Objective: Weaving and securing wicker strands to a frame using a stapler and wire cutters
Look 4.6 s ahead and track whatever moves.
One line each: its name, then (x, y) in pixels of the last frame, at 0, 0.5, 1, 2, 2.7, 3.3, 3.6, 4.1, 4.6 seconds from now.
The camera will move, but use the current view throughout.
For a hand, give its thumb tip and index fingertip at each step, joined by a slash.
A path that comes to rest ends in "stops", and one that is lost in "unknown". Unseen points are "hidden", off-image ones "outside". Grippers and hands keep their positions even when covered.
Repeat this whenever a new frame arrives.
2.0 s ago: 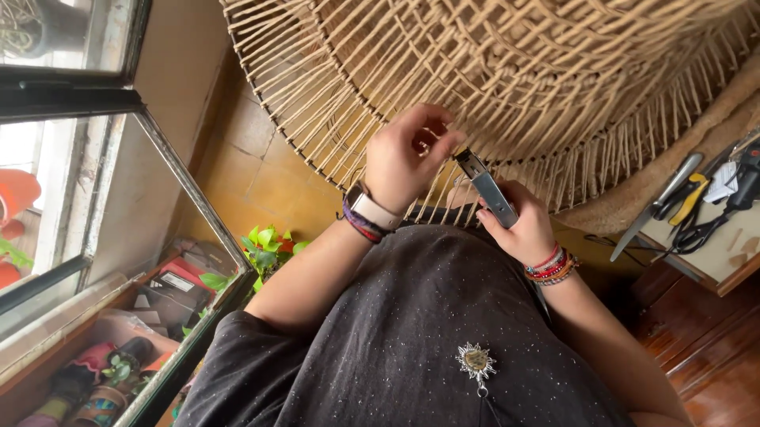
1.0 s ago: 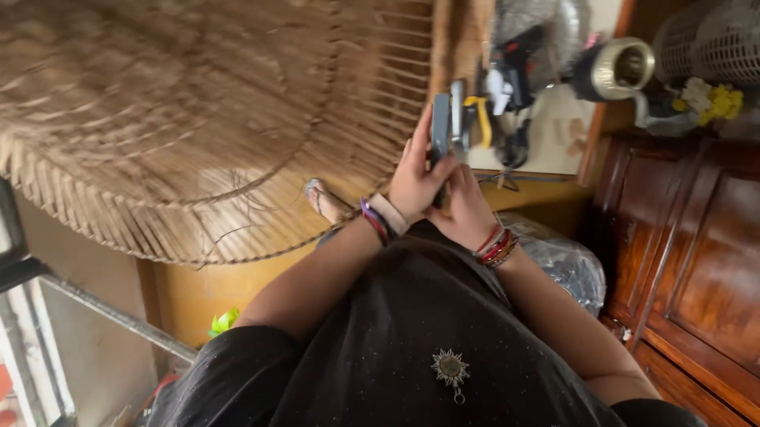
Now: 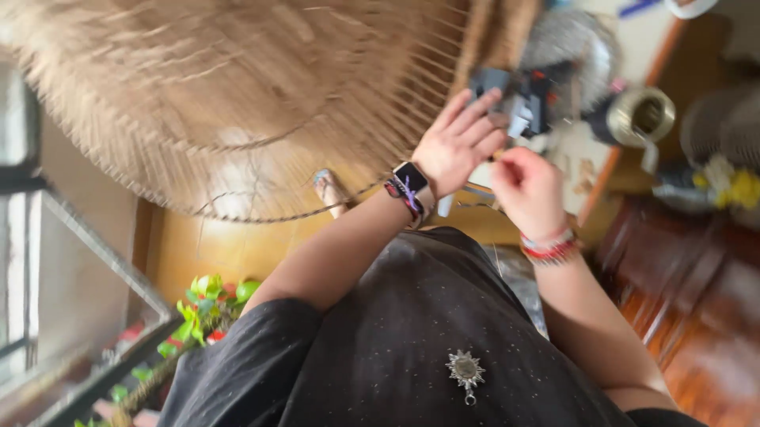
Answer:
small black snips: (429, 151) (294, 163) (221, 149) (179, 127) (168, 121) (164, 118) (178, 124) (170, 123) (163, 118)
thin wicker strand: hidden hidden (165, 115) (158, 116) (135, 112) (127, 109) stops
left hand: (508, 148)/(505, 134) (223, 172)/(205, 160) (158, 123)/(168, 118) (144, 125)/(161, 113) (136, 123)/(139, 110) (128, 115)/(125, 108) (127, 115)/(127, 106) stops
right hand: (497, 164)/(497, 164) (286, 161)/(282, 161) (228, 153)/(219, 139) (181, 128)/(173, 116) (180, 126)/(169, 115) (182, 128)/(165, 116) (178, 125)/(178, 117) (176, 125)/(165, 114) (180, 128)/(166, 116)

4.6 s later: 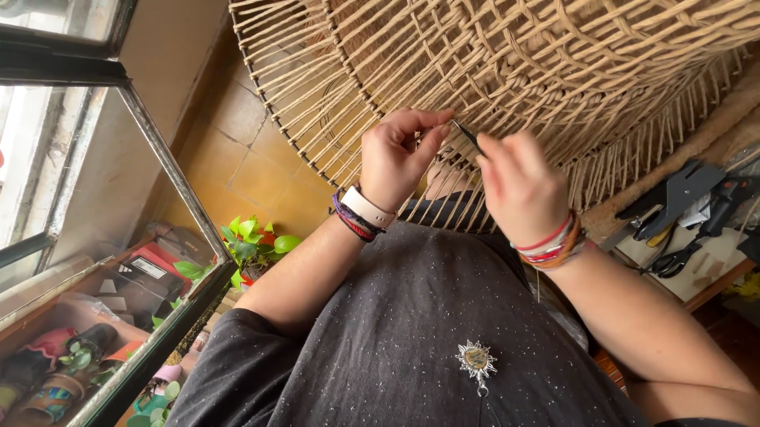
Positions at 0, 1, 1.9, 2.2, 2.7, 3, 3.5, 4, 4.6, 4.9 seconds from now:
small black snips: (471, 139) (491, 152) (491, 151) (490, 153) (476, 139) stops
thin wicker strand: (451, 120) (438, 137) (456, 131) (455, 126) stops
left hand: (452, 127)/(453, 116) (436, 140)/(427, 137) (463, 144)/(456, 124) (462, 128)/(455, 118) (458, 128)/(457, 120) stops

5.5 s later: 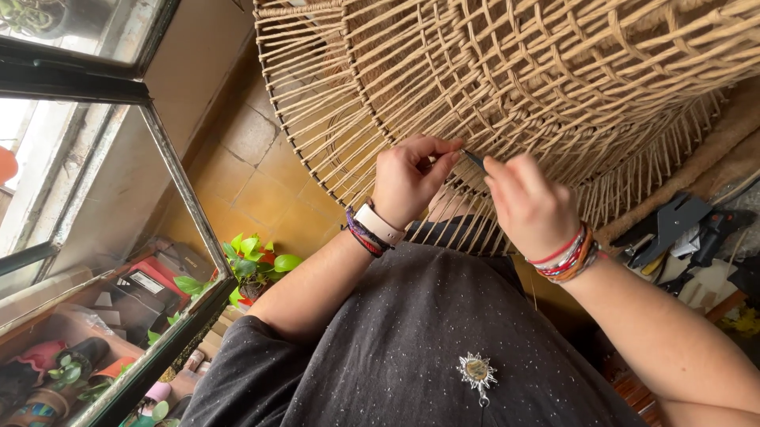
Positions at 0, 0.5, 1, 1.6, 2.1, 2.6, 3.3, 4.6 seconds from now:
small black snips: (475, 160) (476, 163) (500, 184) (486, 181) (483, 181) (486, 180) (473, 170) (473, 177)
thin wicker strand: (461, 148) (458, 149) (457, 155) (453, 157) (454, 159) stops
left hand: (458, 156)/(461, 149) (457, 157)/(459, 145) (458, 160)/(460, 153) (447, 164)/(452, 155) (450, 167)/(453, 156) (452, 167)/(455, 157) (449, 170)/(451, 162) (449, 171)/(451, 162)
right hand: (493, 175)/(486, 167) (491, 175)/(489, 167) (504, 192)/(505, 181) (490, 191)/(492, 180) (488, 191)/(491, 178) (492, 183)/(487, 173) stops

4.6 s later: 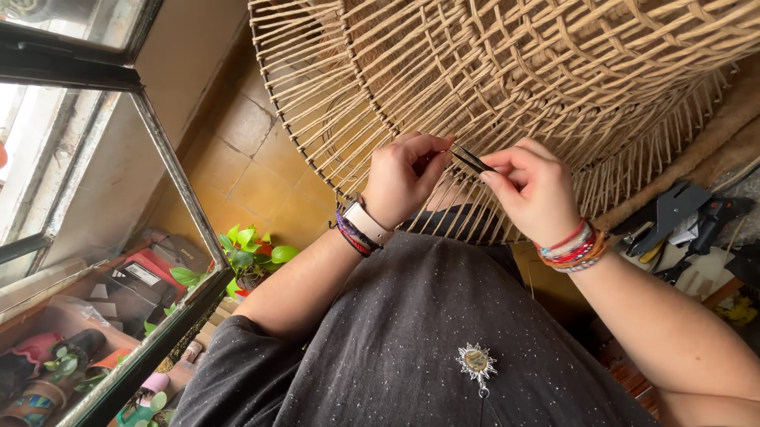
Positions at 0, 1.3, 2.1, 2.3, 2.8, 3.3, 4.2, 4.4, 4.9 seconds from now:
small black snips: (474, 163) (474, 153) (473, 162) (473, 154) (473, 152) (471, 152) (534, 200) (604, 223) (704, 270)
left hand: (450, 156)/(452, 146) (456, 154)/(460, 142) (452, 154)/(454, 143) (456, 154)/(458, 143) (455, 154)/(458, 143) (455, 155)/(456, 144) (466, 160)/(474, 135) (585, 228)/(604, 208) (684, 246)/(718, 217)
right hand: (488, 170)/(485, 156) (490, 170)/(488, 161) (483, 173)/(485, 159) (490, 170)/(485, 161) (490, 170)/(484, 161) (486, 171)/(484, 160) (530, 206)/(535, 192) (602, 236)/(610, 216) (679, 295)/(695, 274)

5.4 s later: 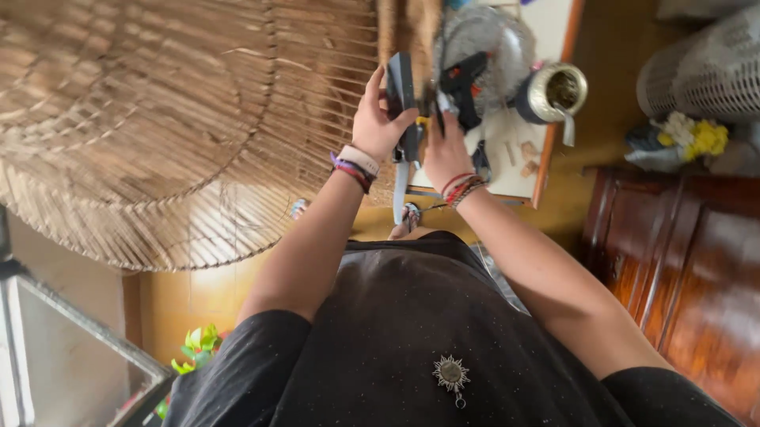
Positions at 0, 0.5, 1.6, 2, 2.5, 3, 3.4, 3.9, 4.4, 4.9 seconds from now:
gray metal plier stapler: (403, 101) (236, 199) (150, 211) (141, 207) (161, 204) (145, 210) (162, 208) (169, 208) stops
left hand: (414, 114)/(382, 67) (256, 193)/(180, 160) (44, 198)/(54, 203) (43, 198)/(52, 200) (43, 197)/(50, 199) (39, 197)/(48, 202) (55, 197)/(51, 187) (39, 192)/(46, 187) (63, 197)/(55, 199) (81, 194)/(77, 191)
right hand: (433, 140)/(432, 113) (292, 239)/(263, 183) (147, 228)/(164, 217) (136, 225)/(153, 215) (155, 222)/(178, 209) (144, 234)/(150, 226) (163, 229)/(167, 222) (171, 232)/(171, 225) (176, 234)/(178, 226) (178, 236)/(179, 226)

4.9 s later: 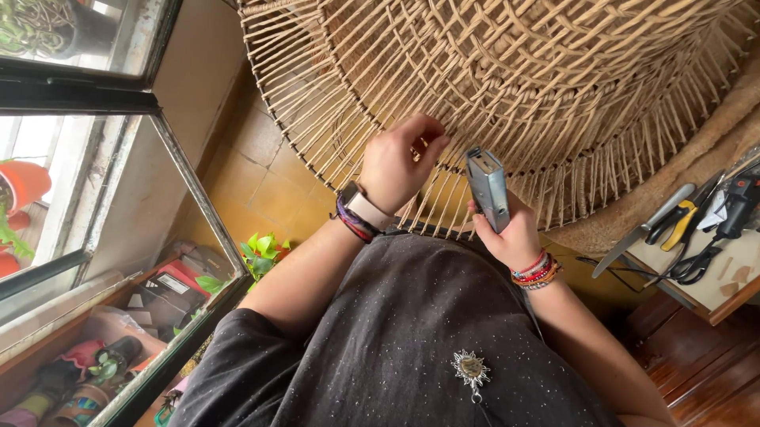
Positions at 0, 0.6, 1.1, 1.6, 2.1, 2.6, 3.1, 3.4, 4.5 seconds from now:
gray metal plier stapler: (488, 189) (502, 185) (494, 180) (497, 182) (509, 191) (503, 185) (499, 178) (460, 192) (494, 196)
left hand: (450, 140)/(443, 133) (439, 133)/(443, 137) (438, 136)/(442, 134) (438, 136)/(441, 134) (449, 145)/(442, 140) (452, 141)/(441, 133) (441, 135)/(441, 136) (440, 140)/(445, 142) (441, 127)/(442, 138)
right hand: (476, 212)/(476, 202) (532, 197)/(473, 174) (501, 154)/(461, 170) (481, 230)/(462, 184) (501, 237)/(475, 186) (499, 229)/(471, 183) (490, 211)/(475, 163) (462, 218)/(449, 159) (481, 232)/(487, 201)

